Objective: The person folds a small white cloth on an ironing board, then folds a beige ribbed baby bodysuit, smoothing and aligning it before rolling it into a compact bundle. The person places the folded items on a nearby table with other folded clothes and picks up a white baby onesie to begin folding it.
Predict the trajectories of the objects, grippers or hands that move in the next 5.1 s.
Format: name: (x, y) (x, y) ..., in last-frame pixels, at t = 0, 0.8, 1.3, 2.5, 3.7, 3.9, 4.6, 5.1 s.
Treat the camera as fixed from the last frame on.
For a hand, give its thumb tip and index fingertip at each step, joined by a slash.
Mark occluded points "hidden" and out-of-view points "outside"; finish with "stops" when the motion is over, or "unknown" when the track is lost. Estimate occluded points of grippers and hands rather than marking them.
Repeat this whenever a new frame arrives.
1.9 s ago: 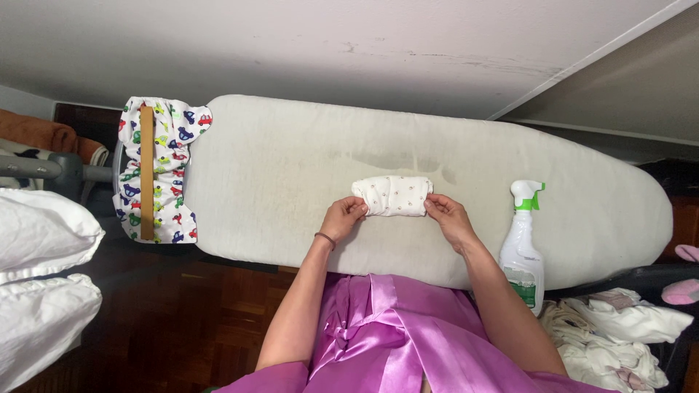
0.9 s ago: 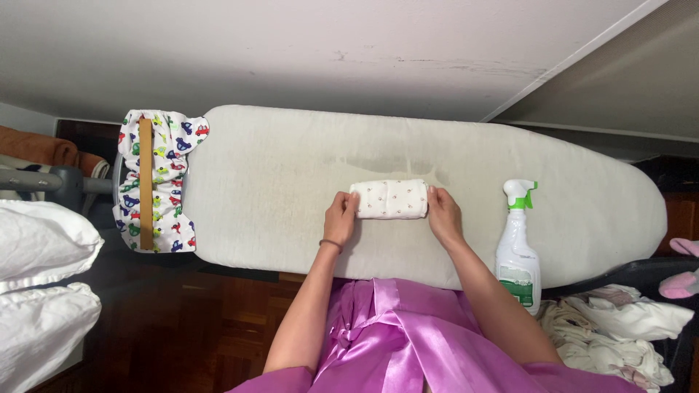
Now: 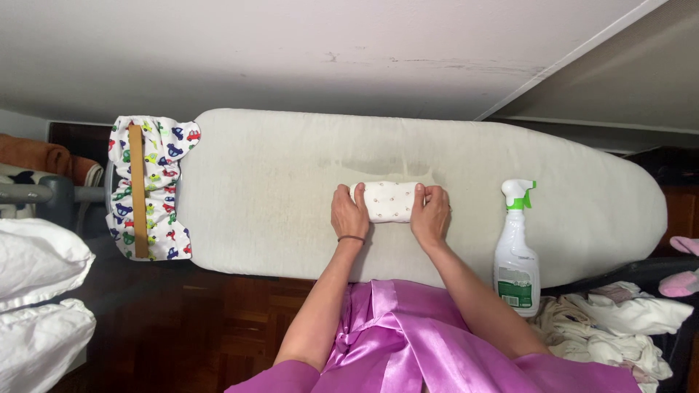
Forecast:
small white patterned cloth: (390, 202) (385, 198) (383, 204) (382, 204) (384, 370) outside outside outside
left hand: (359, 184)/(353, 199) (388, 203)/(384, 180) (379, 213)/(377, 184) (368, 216)/(355, 189) (427, 342)/(411, 339) outside/(419, 392) outside outside
right hand: (421, 186)/(424, 195) (385, 194)/(386, 175) (389, 217)/(389, 185) (398, 208)/(420, 203) outside/(400, 390) outside outside outside

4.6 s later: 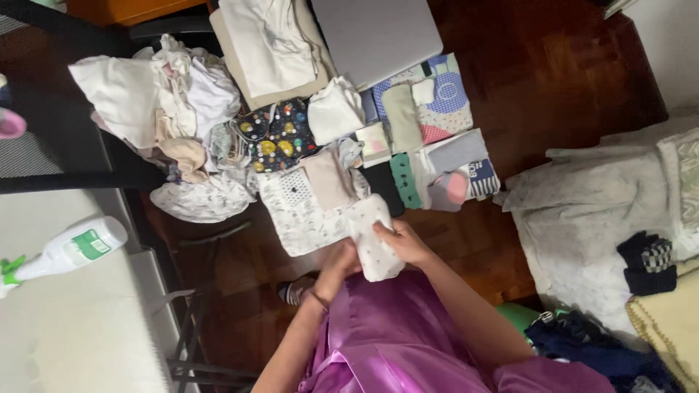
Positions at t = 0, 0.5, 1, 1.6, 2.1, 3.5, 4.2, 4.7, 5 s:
small white patterned cloth: (375, 238) (396, 230) (415, 201) (403, 114) (397, 116) (407, 112) stops
left hand: (363, 241)/(367, 241) (411, 260)/(394, 244) (382, 250)/(372, 245) (346, 257)/(344, 256) (342, 255)/(339, 255) (273, 284)/(274, 283) (182, 321)/(188, 316) (137, 291)/(145, 287) (121, 265)/(129, 262)
right hand: (373, 225)/(378, 239) (388, 232)/(393, 232) (423, 175)/(420, 180) (406, 89)/(404, 98) (393, 99)/(409, 90) (271, 219)/(271, 206) (190, 242)/(196, 228) (168, 191)/(198, 166) (177, 168)/(199, 162)

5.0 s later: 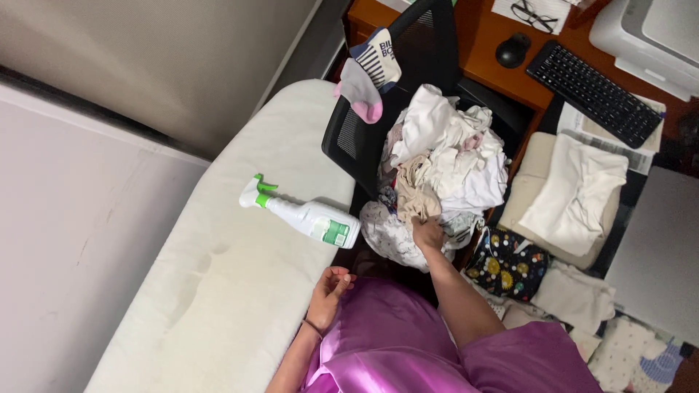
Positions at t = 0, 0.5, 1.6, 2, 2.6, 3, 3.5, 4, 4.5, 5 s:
beige ribbed baby bodysuit: (416, 193) (439, 175) (211, 354) (155, 368) outside (204, 337) (214, 324) (225, 317) (215, 333) (217, 331)
left hand: (347, 277)/(347, 273) (368, 246)/(365, 243) outside/(176, 369) outside outside (113, 360)/(107, 358) outside outside outside (184, 390)/(166, 392)
right hand: (414, 215)/(425, 218) (442, 177)/(442, 178) (207, 317)/(214, 320) (167, 328)/(171, 322) outside (234, 281)/(257, 264) (250, 284)/(256, 282) (273, 278)/(290, 266) (195, 295)/(191, 272) (165, 295)/(179, 279)

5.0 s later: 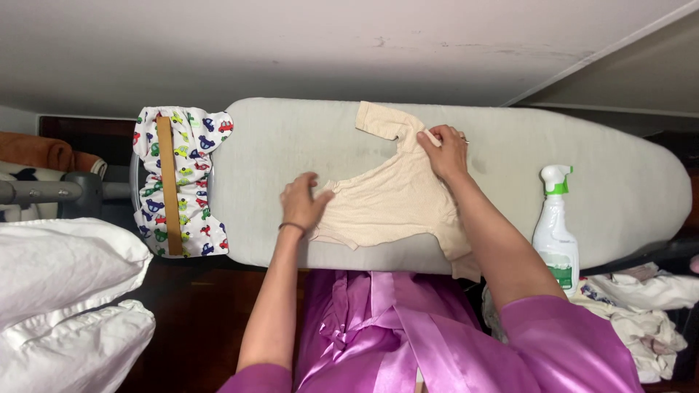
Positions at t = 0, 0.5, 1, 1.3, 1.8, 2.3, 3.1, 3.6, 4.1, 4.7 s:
beige ribbed baby bodysuit: (393, 196) (396, 170) (396, 162) (392, 167) (398, 162) (398, 166) (392, 164) stops
left hand: (333, 195)/(317, 177) (343, 151)/(337, 147) (391, 166)/(387, 144) (384, 180)/(374, 153) (352, 212)/(349, 195) (310, 172)/(303, 175) (353, 142)/(347, 142) (356, 150)/(333, 127) (353, 160)/(331, 127) (315, 198)/(309, 196)
right hand: (417, 135)/(429, 137) (442, 107)/(449, 104) (398, 157)/(403, 133) (402, 159)/(421, 130) (359, 189)/(370, 151) (348, 159)/(369, 134) (376, 161)/(400, 132) (370, 151)/(377, 126) (382, 154)/(395, 124) (352, 163)/(347, 138)

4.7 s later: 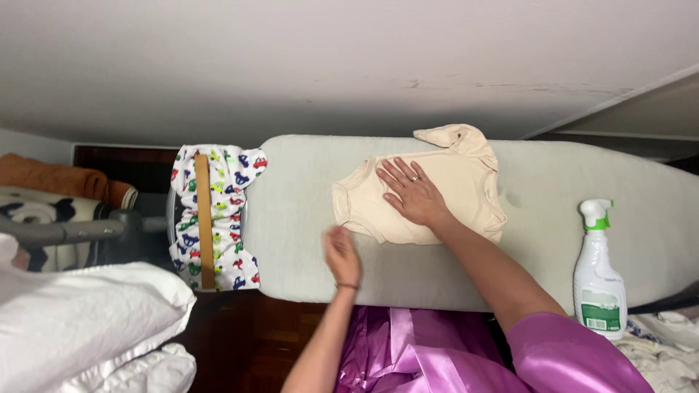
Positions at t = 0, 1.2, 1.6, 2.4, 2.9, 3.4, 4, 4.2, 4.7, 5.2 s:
left hand: (346, 231)/(340, 228) (352, 225)/(332, 222) (339, 216)/(335, 220) (343, 198)/(333, 211) (388, 198)/(382, 190) (489, 223)/(488, 188) (488, 224)/(497, 209) (496, 237)/(491, 222) (510, 222)/(496, 216) (500, 201)/(484, 196)
right hand: (383, 196)/(377, 171) (376, 252)/(371, 193) (370, 195)/(369, 167) (426, 200)/(438, 174) (475, 224)/(513, 212) (494, 223)/(501, 232) (488, 284)/(496, 294) (484, 286)/(493, 293) (490, 298)/(496, 303) (489, 305)/(496, 308)

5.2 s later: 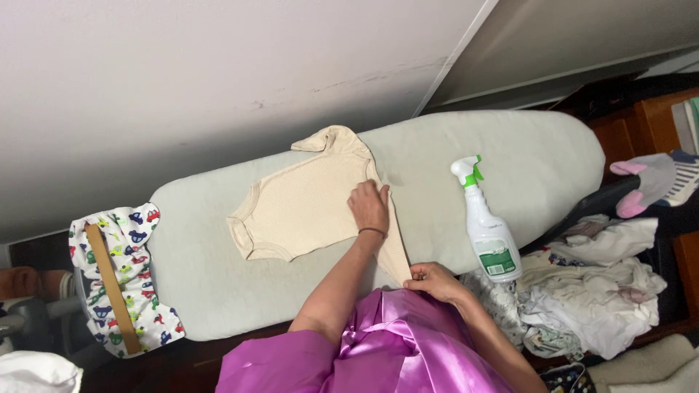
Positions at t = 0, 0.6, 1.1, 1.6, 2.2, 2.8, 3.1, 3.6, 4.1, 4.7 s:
left hand: (386, 187)/(374, 186) (354, 153)/(364, 142) (353, 152)/(357, 144) (356, 150)/(356, 147) (353, 163)/(348, 144) (394, 275)/(405, 251) (395, 274)/(411, 266) (310, 262)/(307, 245) (293, 249)/(292, 245) (279, 241)/(273, 243)
right hand: (402, 286)/(409, 286) (393, 213)/(396, 211) (383, 207)/(383, 201) (382, 198)/(384, 201) (381, 195)/(388, 202) (389, 208)/(395, 204) (395, 217)/(381, 218) (401, 228)/(383, 218) (395, 220)/(383, 213) (384, 199)/(389, 197)

